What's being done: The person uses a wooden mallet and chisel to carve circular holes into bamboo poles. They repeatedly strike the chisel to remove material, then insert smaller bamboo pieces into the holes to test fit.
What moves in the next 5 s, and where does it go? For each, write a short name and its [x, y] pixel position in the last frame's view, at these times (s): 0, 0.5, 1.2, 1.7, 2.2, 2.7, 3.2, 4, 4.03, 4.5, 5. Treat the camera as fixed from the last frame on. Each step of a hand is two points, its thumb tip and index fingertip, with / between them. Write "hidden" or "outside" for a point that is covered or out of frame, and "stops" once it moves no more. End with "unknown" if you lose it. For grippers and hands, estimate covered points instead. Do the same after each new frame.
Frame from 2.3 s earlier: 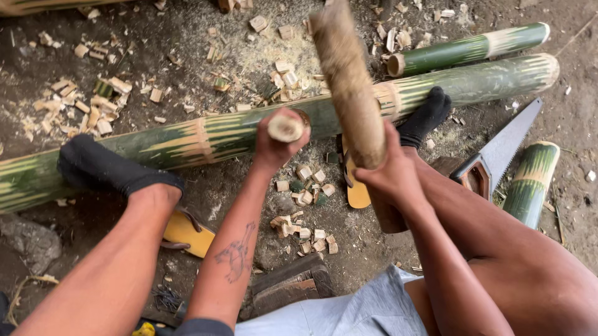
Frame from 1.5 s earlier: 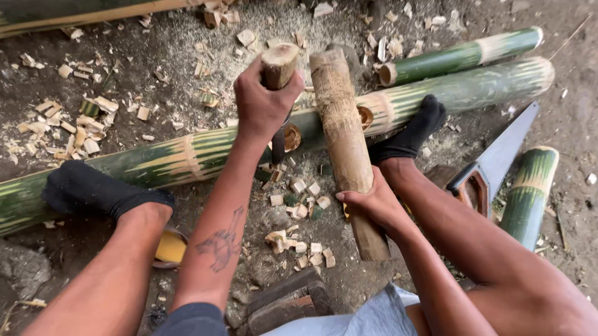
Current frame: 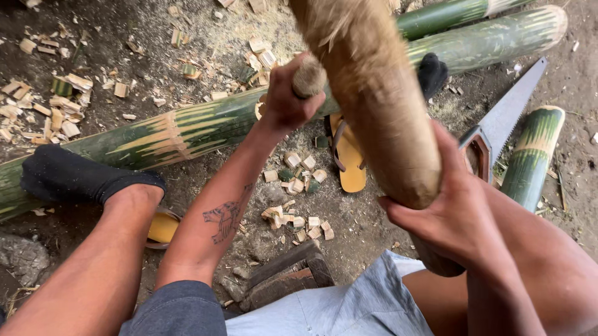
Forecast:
wooden log mallet: [385, 112] [374, 110] [382, 123] [396, 129] [377, 128] [392, 130] [348, 123] [279, 111] [277, 112] [316, 110] [308, 113]
wooden-handled chisel: [301, 86] [292, 90] [277, 77] [298, 84] [306, 96] [244, 84] [237, 100] [235, 105] [236, 107] [256, 118] [268, 108]
left hand: [319, 86]/[321, 66] [309, 91]/[306, 75] [298, 58]/[283, 45] [319, 90]/[319, 82] [320, 111]/[324, 88] [255, 68]/[239, 49] [244, 76]/[238, 78] [253, 87]/[254, 85] [256, 87]/[258, 87] [280, 98]/[266, 90] [291, 103]/[281, 100]
right hand: [388, 205]/[431, 119] [382, 209]/[416, 117] [369, 205]/[415, 132] [378, 205]/[431, 126] [367, 212]/[418, 120] [381, 219]/[434, 132] [352, 212]/[389, 126] [318, 206]/[334, 96] [323, 207]/[332, 101] [341, 216]/[380, 108] [314, 208]/[332, 106]

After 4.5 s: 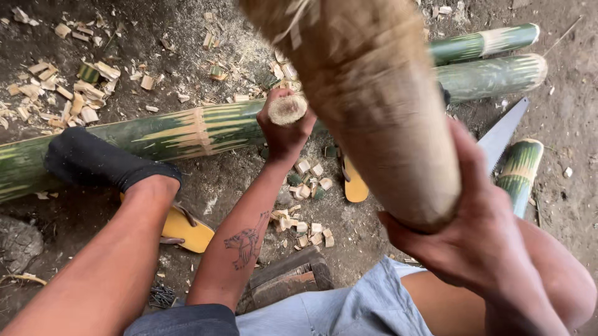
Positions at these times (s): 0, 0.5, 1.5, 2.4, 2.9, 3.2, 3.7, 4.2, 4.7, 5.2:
wooden log mallet: [378, 112] [368, 114] [394, 107] [387, 102] [355, 90] [376, 89] [330, 99] [393, 103] [394, 101] [334, 94]
wooden-handled chisel: [287, 114] [295, 104] [295, 85] [315, 88] hidden hidden hidden [288, 79] [300, 90] hidden
left hand: [315, 96]/[300, 87] [320, 102]/[309, 98] [327, 69]/[317, 66] [339, 82]/[334, 85] [336, 94]/[322, 67] [326, 98]/[322, 83] [320, 102]/[317, 98] [306, 69]/[305, 71] [319, 89]/[319, 87] [323, 94]/[309, 76]
right hand: [389, 217]/[449, 117] [361, 208]/[392, 109] [387, 191]/[428, 125] [390, 198]/[435, 118] [390, 198]/[416, 117] [388, 199]/[444, 106] [363, 203]/[386, 116] [384, 196]/[432, 117] [389, 200]/[434, 117] [387, 196]/[404, 106]

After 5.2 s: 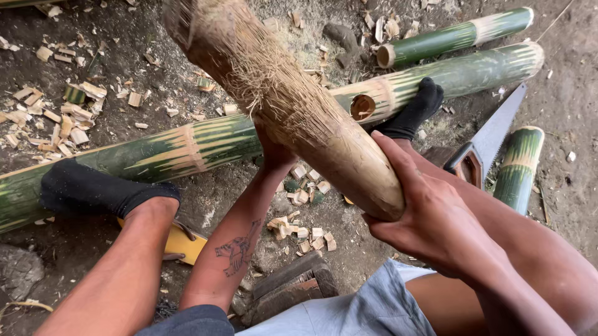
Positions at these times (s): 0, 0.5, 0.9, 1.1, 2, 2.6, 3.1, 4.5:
wooden log mallet: [313, 126] [303, 127] [316, 152] [354, 133] [369, 117] [331, 93] [324, 116] [432, 125]
wooden-handled chisel: hidden hidden hidden [250, 115] [277, 103] [265, 119] [268, 126] [290, 109]
left hand: [308, 117]/[292, 101] [295, 109]/[284, 96] [306, 123]/[299, 116] [246, 91]/[239, 89] [295, 88]/[285, 91] [296, 116]/[287, 99] [293, 113]/[285, 111] [309, 121]/[300, 119]
right hand: [377, 224]/[384, 134] [373, 232]/[377, 130] [376, 243]/[378, 157] [375, 230]/[405, 161] [372, 203]/[406, 139] [373, 216]/[401, 121] [356, 229]/[384, 145] [380, 213]/[454, 130]

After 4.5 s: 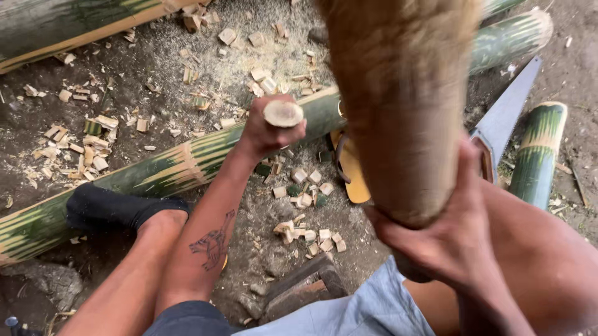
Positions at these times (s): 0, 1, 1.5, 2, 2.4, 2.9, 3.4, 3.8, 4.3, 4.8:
wooden log mallet: [402, 117] [329, 122] [354, 130] [349, 132] [351, 134] [377, 113] [385, 74] [379, 75] [368, 64] [382, 61]
wooden-handled chisel: [282, 118] [291, 110] [252, 130] [247, 125] [255, 120] [253, 96] [311, 103] [303, 102] [293, 97] [296, 88]
left hand: [303, 127]/[293, 126] [315, 133]/[310, 114] [260, 103]/[257, 103] [254, 98]/[247, 95] [264, 95]/[251, 81] [273, 79]/[255, 67] [358, 97]/[346, 87] [354, 105]/[334, 82] [333, 71]/[317, 64] [326, 59]/[308, 55]
right hand: [364, 210]/[423, 119] [329, 213]/[371, 136] [348, 226]/[403, 143] [340, 202]/[371, 148] [340, 196]/[369, 181] [358, 186]/[382, 151] [360, 191]/[396, 145] [356, 190]/[401, 133] [365, 175]/[404, 117] [367, 168]/[415, 111]

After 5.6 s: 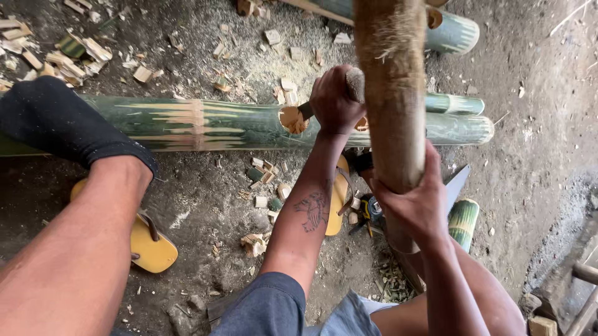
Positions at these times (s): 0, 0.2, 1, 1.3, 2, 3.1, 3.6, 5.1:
wooden log mallet: [394, 112] [390, 114] [401, 179] [400, 216] [390, 218] stops
wooden-handled chisel: [335, 95] [330, 97] [376, 185] [361, 209] [413, 204] [364, 210] stops
long green bamboo pole with two holes: [250, 125] [250, 125] [250, 125] [250, 125] [250, 125] [257, 146] [240, 148] [231, 153]
left hand: [378, 79]/[352, 72] [361, 80]/[347, 72] [401, 227]/[409, 202] [357, 250]/[371, 245] [349, 241]/[362, 237] [305, 182]/[306, 135] [263, 134]/[242, 146] [257, 195]/[253, 136]
right hand: [376, 183]/[425, 138] [370, 181]/[422, 132] [347, 219]/[376, 218] [366, 240]/[389, 239] [391, 206]/[393, 194] [341, 175]/[359, 179] [351, 176]/[359, 175] [288, 179]/[286, 174]

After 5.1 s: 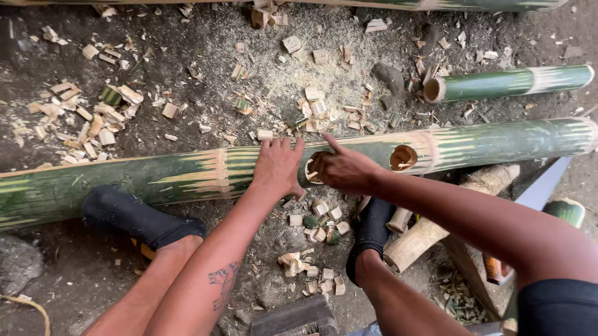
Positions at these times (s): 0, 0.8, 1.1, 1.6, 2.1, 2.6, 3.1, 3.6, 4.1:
wooden log mallet: [444, 217] [444, 217] [444, 217] [444, 217] [461, 213] [493, 198] outside outside outside
short thick green bamboo piece: [556, 224] [556, 224] [556, 224] [530, 269] [530, 114] [452, 74] [421, 83] [427, 79] [427, 70]
long green bamboo pole with two holes: [271, 168] [274, 168] [301, 161] stops
left hand: [302, 197]/[296, 138] [314, 184]/[303, 134] [452, 212]/[478, 177] [487, 250]/[491, 230] outside [521, 146]/[521, 63] [497, 157]/[499, 62] [473, 163]/[509, 42] [462, 142]/[478, 46]
right hand: [334, 179]/[332, 171] [345, 182]/[328, 166] [468, 220]/[489, 211] [498, 280]/[496, 285] [423, 212]/[453, 230] [419, 246]/[442, 239] outside unknown

